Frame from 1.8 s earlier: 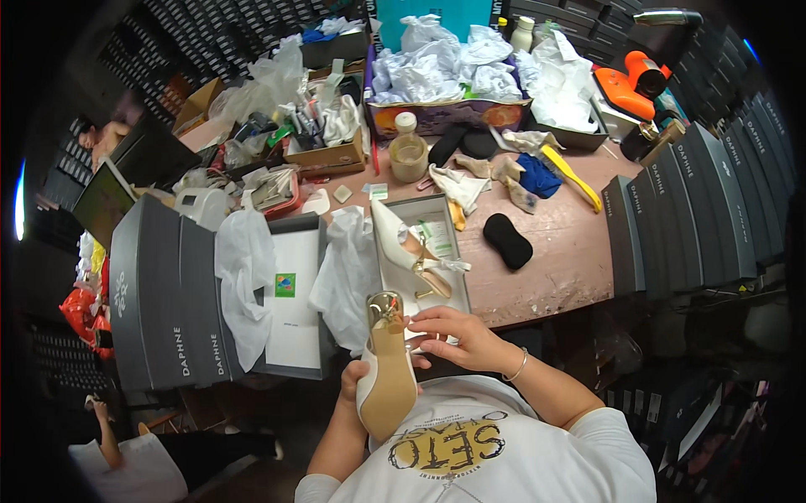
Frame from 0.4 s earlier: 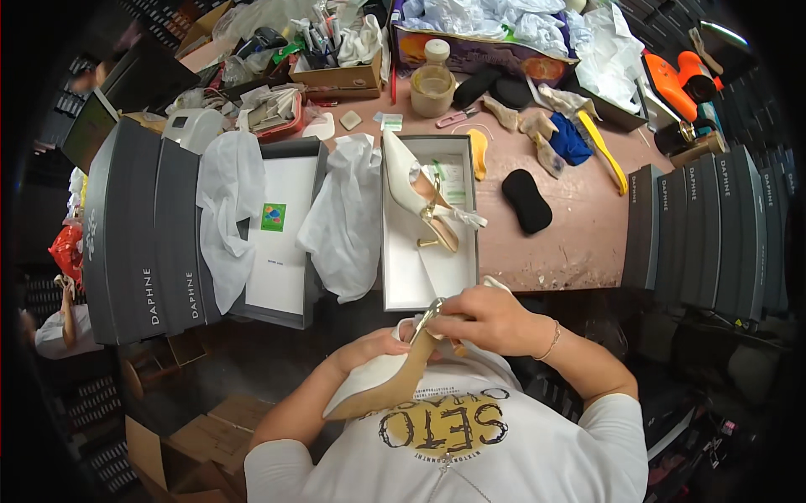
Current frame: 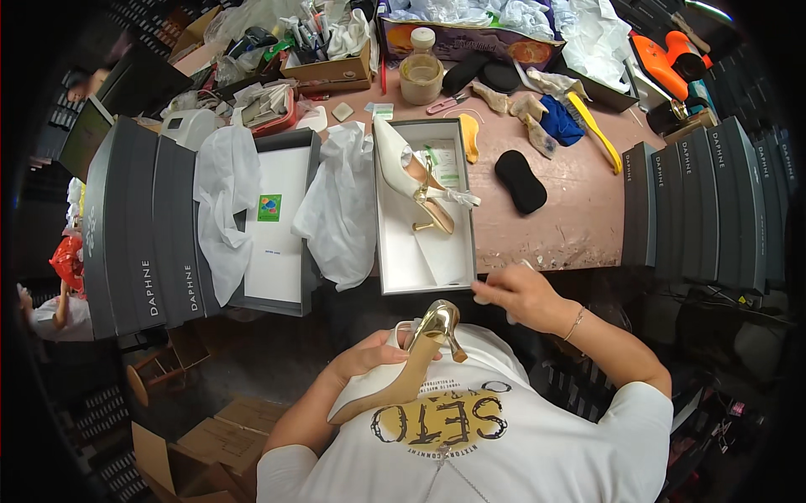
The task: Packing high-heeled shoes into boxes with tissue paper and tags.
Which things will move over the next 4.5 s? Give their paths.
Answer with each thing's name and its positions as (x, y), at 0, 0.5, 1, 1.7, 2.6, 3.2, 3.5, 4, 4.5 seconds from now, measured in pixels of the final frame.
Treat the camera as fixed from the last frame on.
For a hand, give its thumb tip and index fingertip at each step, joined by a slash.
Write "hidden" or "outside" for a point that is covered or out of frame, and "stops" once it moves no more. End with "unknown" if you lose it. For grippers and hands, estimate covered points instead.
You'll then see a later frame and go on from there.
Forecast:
white slingback shoe with gold heel: (397, 373) (399, 371) (365, 325) (366, 341) (369, 315) (380, 329) (406, 306) (376, 227) (384, 280)
white cleaning cloth: (504, 292) (515, 277) (458, 284) (396, 285) (462, 279) (442, 242) (474, 128) (491, 153) (491, 153)
crumpled paper stuffing ball: hidden hidden hidden hidden hidden hidden hidden (370, 224) (381, 290)
left hand: (408, 354)/(434, 343) (409, 357)/(433, 348) (350, 304)/(391, 295) (354, 308)/(393, 314) (367, 305)/(402, 274) (397, 342)/(409, 303) (402, 335)/(400, 284) (373, 282)/(305, 224) (387, 309)/(387, 269)
right hand: (498, 301)/(475, 289) (471, 324)/(446, 315) (462, 255)/(452, 241) (400, 319)/(377, 292) (467, 252)/(452, 236) (449, 258)/(426, 247) (487, 131)/(466, 114) (434, 288)/(423, 226) (404, 298)/(391, 277)

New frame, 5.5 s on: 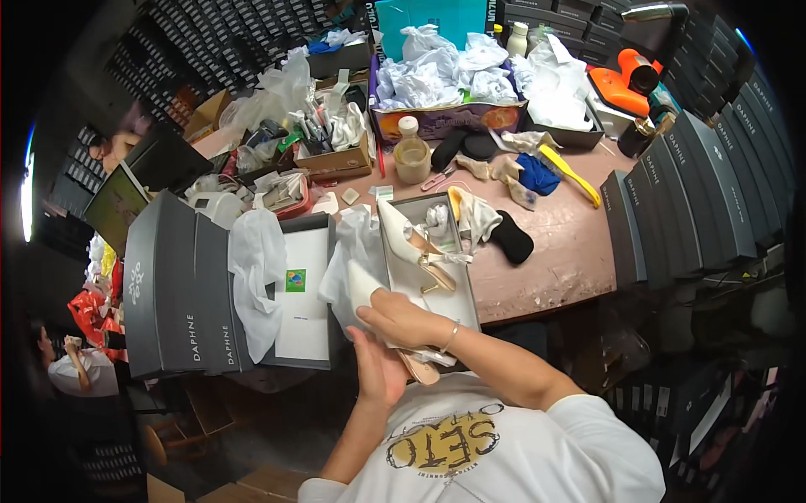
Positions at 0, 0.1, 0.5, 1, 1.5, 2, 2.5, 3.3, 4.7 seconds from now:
white slingback shoe with gold heel: (384, 321) (386, 327) (381, 344) (403, 346) (406, 351) (413, 349) (407, 340) (394, 331) (397, 256)
white slingback shoe with gold heel: (411, 245) (411, 245) (411, 245) (411, 245) (411, 245) (411, 245) (411, 245) (411, 245) (503, 258)
crumpled paper stuffing ball: (437, 220) (437, 220) (437, 220) (437, 220) (437, 220) (437, 220) (436, 217) (393, 332) hidden
left hand: (348, 322)/(382, 302) (340, 304)/(365, 287) (346, 297)/(356, 294) (376, 298)/(389, 292) (378, 308)/(382, 300) (397, 342)/(411, 329) (410, 354)/(422, 335) (409, 357)/(406, 332) (397, 282)/(416, 270)
right hand: (367, 328)/(368, 320) (366, 350)/(371, 331) (357, 363)/(370, 341) (402, 365)/(402, 339) (382, 355)/(393, 320) (410, 372)/(410, 348) (440, 218)/(440, 216) (402, 344)/(401, 323) (528, 267)/(486, 260)

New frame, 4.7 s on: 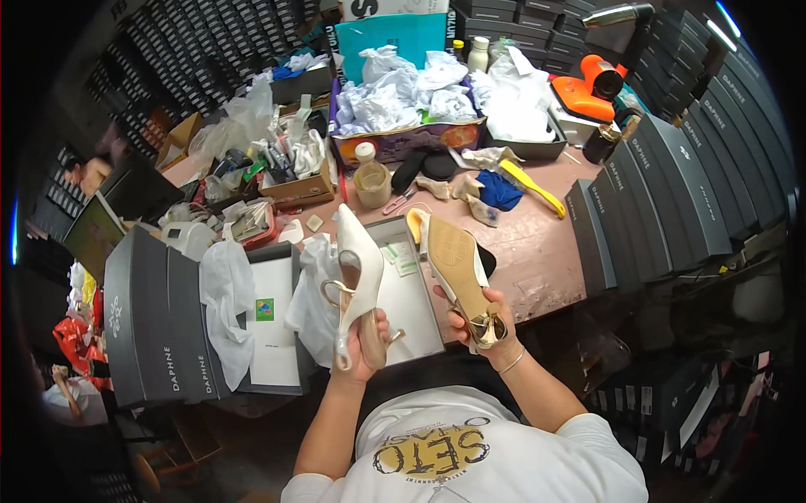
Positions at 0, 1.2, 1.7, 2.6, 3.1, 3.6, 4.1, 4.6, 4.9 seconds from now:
white slingback shoe with gold heel: (358, 283) (372, 311) (413, 268) (383, 302) (389, 337) (401, 337) (374, 318) (397, 338) (409, 316)
white slingback shoe with gold heel: (461, 279) (522, 220) (533, 250) stops
white tissue shoe bag: (228, 307) (228, 307) (228, 307) (344, 269) (356, 270) (346, 272) (340, 276) (356, 288) (352, 277)
white paper divider sheet: (405, 306) (405, 306) (358, 297) (375, 351) stops
left hand: (359, 308)/(377, 296) (380, 325)/(405, 317) (392, 344)/(388, 307) (299, 273)/(308, 264) (329, 302)/(311, 280) (331, 289)/(326, 272) (345, 311)/(337, 283) (364, 319)/(370, 297) (349, 298)/(354, 277)
right hand: (486, 287)/(444, 282) (529, 266)/(535, 235) (416, 331)/(418, 282) (419, 347)/(403, 293) (435, 378)/(402, 335) (446, 378)/(418, 331) (402, 361)/(375, 319) (396, 340)/(389, 299) (422, 307)/(402, 293)

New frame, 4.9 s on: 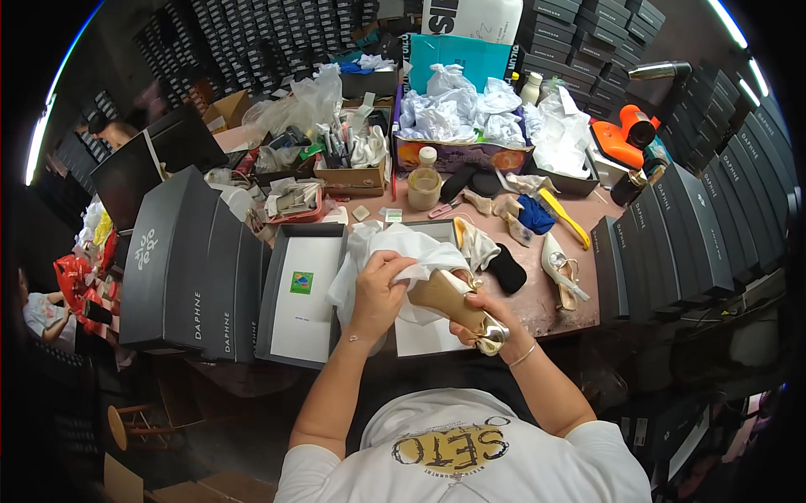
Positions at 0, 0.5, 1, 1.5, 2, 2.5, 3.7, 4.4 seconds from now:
white slingback shoe with gold heel: (453, 306) (453, 317) (446, 286) hidden hidden hidden hidden hidden
white slingback shoe with gold heel: (560, 270) (560, 270) (560, 270) (560, 270) (560, 270) (560, 270) (544, 263) (412, 326)
white tissue shoe bag: (413, 258) (437, 263) (455, 278) (470, 280) (380, 267) (473, 323) (442, 285) (442, 285)
white tissue shoe bag: (348, 283) (348, 283) (348, 283) (348, 283) (348, 283) (348, 283) (404, 222) (396, 295)
white paper divider sheet: (422, 337) (422, 337) (422, 337) (422, 337) (422, 337) (409, 273) (444, 268) (444, 268)
left hand: (401, 279)/(412, 260) (441, 307)/(465, 287) (462, 347)/(489, 335) (469, 382)/(443, 334) (379, 309)/(373, 295) (425, 281)/(435, 279) (390, 217)/(385, 213) (376, 304)/(375, 290)
right hand: (469, 297)/(449, 285) (450, 300)/(442, 298) (449, 268)/(441, 254) (440, 289)/(443, 264) (466, 338)/(429, 325) (472, 356)/(469, 305) (552, 304)/(543, 288) (429, 363)/(414, 329)

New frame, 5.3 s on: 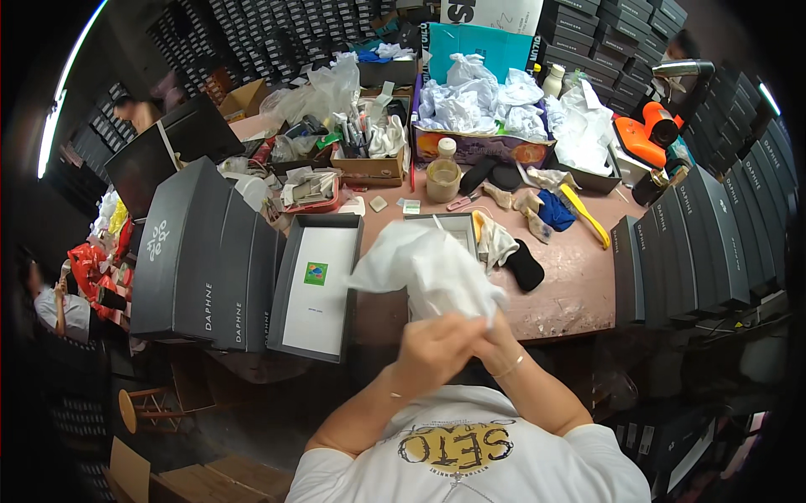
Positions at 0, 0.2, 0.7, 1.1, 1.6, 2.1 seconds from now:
white slingback shoe with gold heel: (453, 289) (474, 297) hidden hidden hidden hidden
white tissue shoe bag: (428, 268) (460, 283) (389, 298) (431, 297) (514, 277) (452, 261)
white paper divider sheet: (461, 263) (461, 263) (461, 263) (461, 263) (449, 250) hidden
left hand: (469, 325)/(471, 311) (502, 382)/(515, 370) (353, 316)/(342, 293) (405, 301)/(363, 224) (460, 275)/(456, 264) (348, 310)/(336, 306)
right hand: (468, 290)/(445, 287) (454, 278)/(441, 268) (397, 355)/(391, 334) (464, 350)/(458, 300) (524, 299)/(519, 275) (458, 273)/(472, 238)

